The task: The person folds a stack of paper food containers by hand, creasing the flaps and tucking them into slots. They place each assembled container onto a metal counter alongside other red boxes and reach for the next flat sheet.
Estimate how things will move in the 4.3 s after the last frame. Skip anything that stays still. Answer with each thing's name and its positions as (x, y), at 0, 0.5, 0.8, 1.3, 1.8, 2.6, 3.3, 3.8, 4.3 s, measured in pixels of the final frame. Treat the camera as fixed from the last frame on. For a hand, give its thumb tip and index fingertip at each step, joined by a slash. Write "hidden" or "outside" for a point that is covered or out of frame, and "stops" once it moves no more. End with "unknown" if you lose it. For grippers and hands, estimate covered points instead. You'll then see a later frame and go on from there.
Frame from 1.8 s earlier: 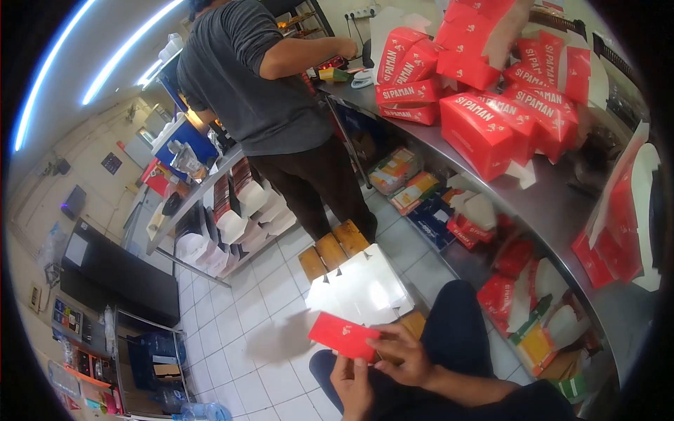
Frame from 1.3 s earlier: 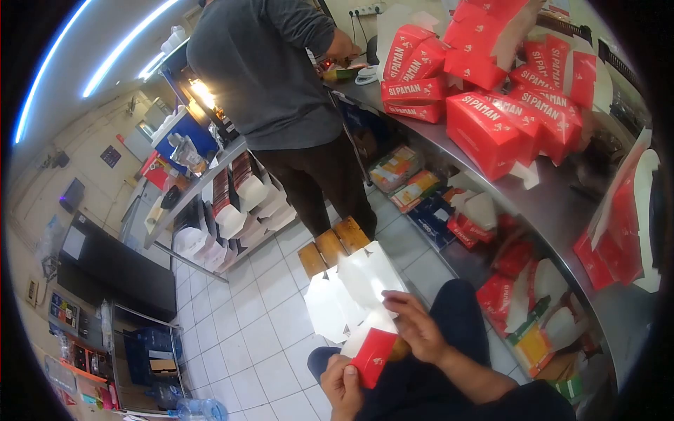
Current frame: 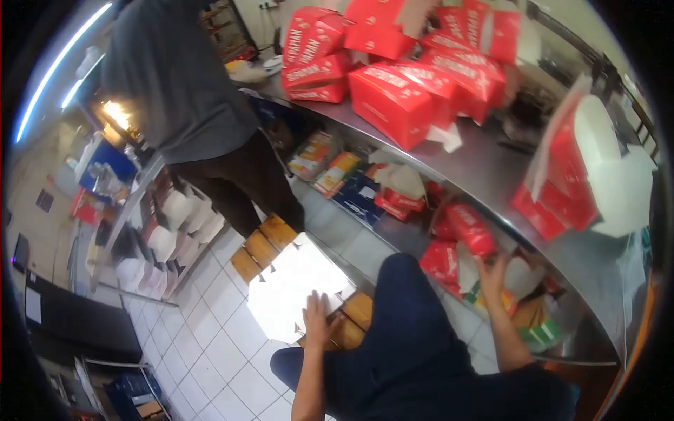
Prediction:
red and white paper food box: (298, 288) (288, 289) (319, 297) (343, 347) (331, 345) (328, 339) (320, 302) (310, 326) (298, 330)
left hand: (337, 316)/(323, 295) (306, 304)/(303, 300) (318, 331)/(317, 324) (331, 351)/(336, 341) (327, 360)/(304, 338) (338, 360)/(321, 339) (347, 357)/(322, 330) (289, 327)/(302, 315) (293, 335)/(304, 321)
right hand: (474, 259)/(494, 245) (443, 273)/(462, 252) (353, 307)/(353, 273) (354, 362)/(346, 340) (340, 350)/(328, 339) (349, 355)/(342, 347) (366, 286)/(362, 269) (342, 342)/(327, 333) (325, 349)/(316, 326)

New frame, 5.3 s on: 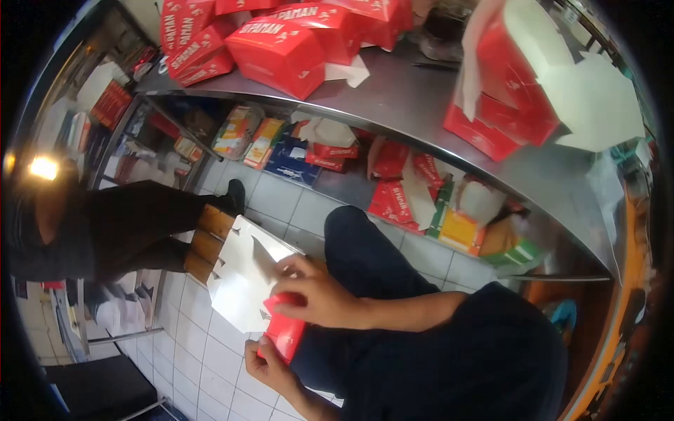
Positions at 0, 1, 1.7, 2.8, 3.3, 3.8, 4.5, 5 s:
red and white paper food box: (242, 276) (254, 273) (291, 351) (293, 311) (291, 340) (274, 303) (248, 323) (249, 320)
left hand: (260, 334)/(271, 350) (282, 288)/(275, 277) unknown
right hand: (280, 312)/(278, 298) (420, 231)/(442, 206) (294, 333)/(275, 312) (301, 310)/(288, 303) (302, 338)/(291, 332) (300, 260)/(294, 236) (288, 288)/(275, 279) (279, 320)/(267, 299)

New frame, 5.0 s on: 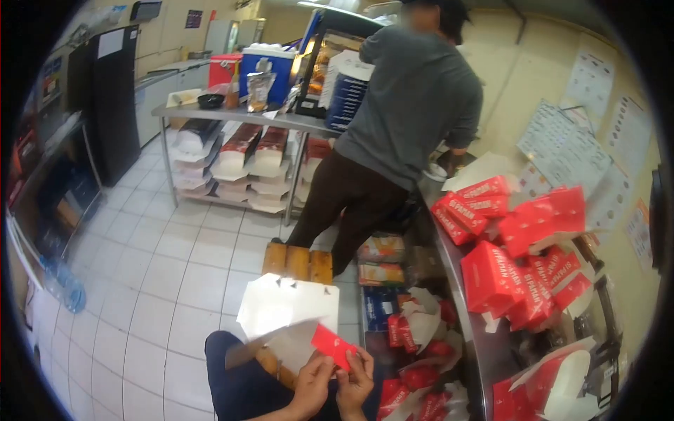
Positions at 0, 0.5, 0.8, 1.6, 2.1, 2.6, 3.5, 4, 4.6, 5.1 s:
red and white paper food box: (316, 345) (347, 352) (342, 358) (421, 401) outside hidden hidden hidden hidden hidden
red and white paper food box: (289, 303) (289, 303) (289, 303) (289, 303) (297, 300) (347, 378) (329, 381) (339, 373) (314, 367) (318, 358)
left hand: (327, 360)/(337, 355) (333, 377)/(327, 382) (324, 366)/(314, 369) (300, 350)/(312, 337) (309, 320)/(306, 320) (328, 390)/(332, 383) (324, 386)/(325, 357) (301, 378)/(304, 374) (308, 387)/(316, 362) (300, 381)/(319, 362)
right hand: (335, 369)/(345, 354) (385, 356)/(378, 339) (358, 363)/(367, 355) (414, 420)/(427, 420) outside (368, 370)/(386, 356) (352, 390)/(348, 377) (364, 378)/(362, 367) (328, 381)/(323, 370) (366, 356)/(369, 350)

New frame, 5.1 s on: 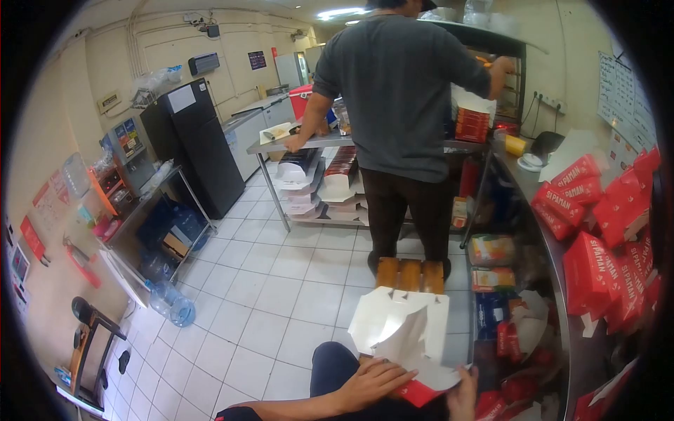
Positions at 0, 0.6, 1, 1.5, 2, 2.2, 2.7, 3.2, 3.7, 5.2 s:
red and white paper food box: (419, 366) (390, 356) (405, 364) (422, 378) (425, 376) (429, 381) (442, 379) (536, 398) hidden hidden
red and white paper food box: (390, 316) (390, 316) (390, 316) (390, 316) (390, 316) (390, 316) (390, 316) (397, 320) (424, 339) (431, 363)
left hand: (395, 387)/(416, 369) (402, 344)/(411, 344) (402, 365)/(416, 362) (395, 377)/(384, 387) (421, 367)/(404, 373) (429, 372)/(412, 376) (440, 372)/(434, 373) (398, 362)/(413, 343) (433, 347)/(432, 338) (396, 380)/(398, 375)
right hand: (465, 365)/(471, 359) (428, 383)/(425, 371) (408, 389)/(425, 370) (464, 383)/(459, 356) (439, 383)/(437, 376) (443, 385)/(442, 379) (437, 396)/(457, 376) (524, 402)/(542, 406) (453, 387)/(493, 369) (436, 399)/(440, 396)

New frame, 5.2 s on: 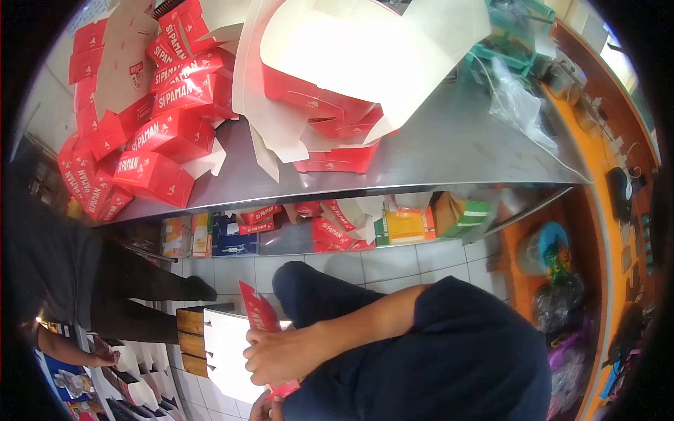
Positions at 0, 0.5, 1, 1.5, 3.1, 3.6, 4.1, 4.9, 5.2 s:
red and white paper food box: (265, 337) (263, 367) (250, 366) (253, 352) hidden hidden hidden hidden hidden
left hand: (274, 398)/(270, 394) (291, 404)/(247, 395) (287, 395)/(266, 387) (258, 400)/(250, 383) unknown
right hand: (274, 387)/(271, 381) (260, 400)/(259, 394) (254, 332)/(249, 315) (280, 405)/(269, 402) unknown

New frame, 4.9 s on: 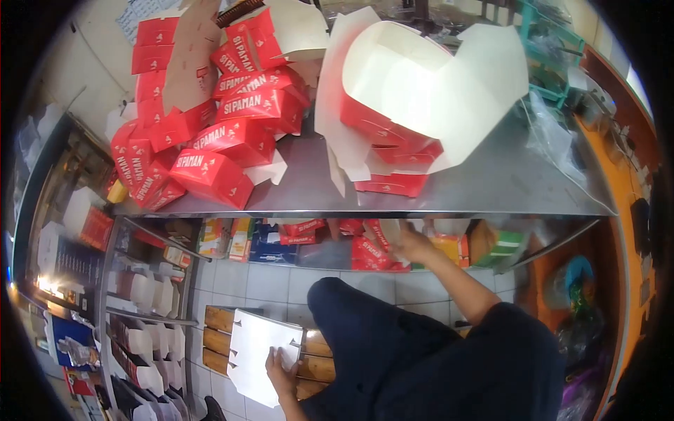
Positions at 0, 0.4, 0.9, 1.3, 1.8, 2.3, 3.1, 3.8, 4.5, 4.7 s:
red and white paper food box: (263, 355) (251, 353) (269, 393) (273, 409) (265, 415) (267, 410) (277, 403) (288, 374) outside outside
left hand: (300, 365)/(279, 351) (249, 371)/(253, 370) (313, 404)/(307, 390) (302, 391)/(298, 376) (295, 402)/(273, 388) (301, 407)/(277, 389) (305, 396)/(284, 381) (311, 398)/(287, 385) (263, 398)/(266, 386) (269, 405)/(270, 391)
right hand: (389, 251)/(396, 218) (317, 335)/(298, 303) (285, 380)/(275, 353) (279, 404)/(266, 395) (275, 389)/(263, 386) (296, 385)/(282, 383) (306, 387)/(297, 384) (310, 311)/(301, 308) (285, 390)/(277, 388) (302, 403)/(285, 393)

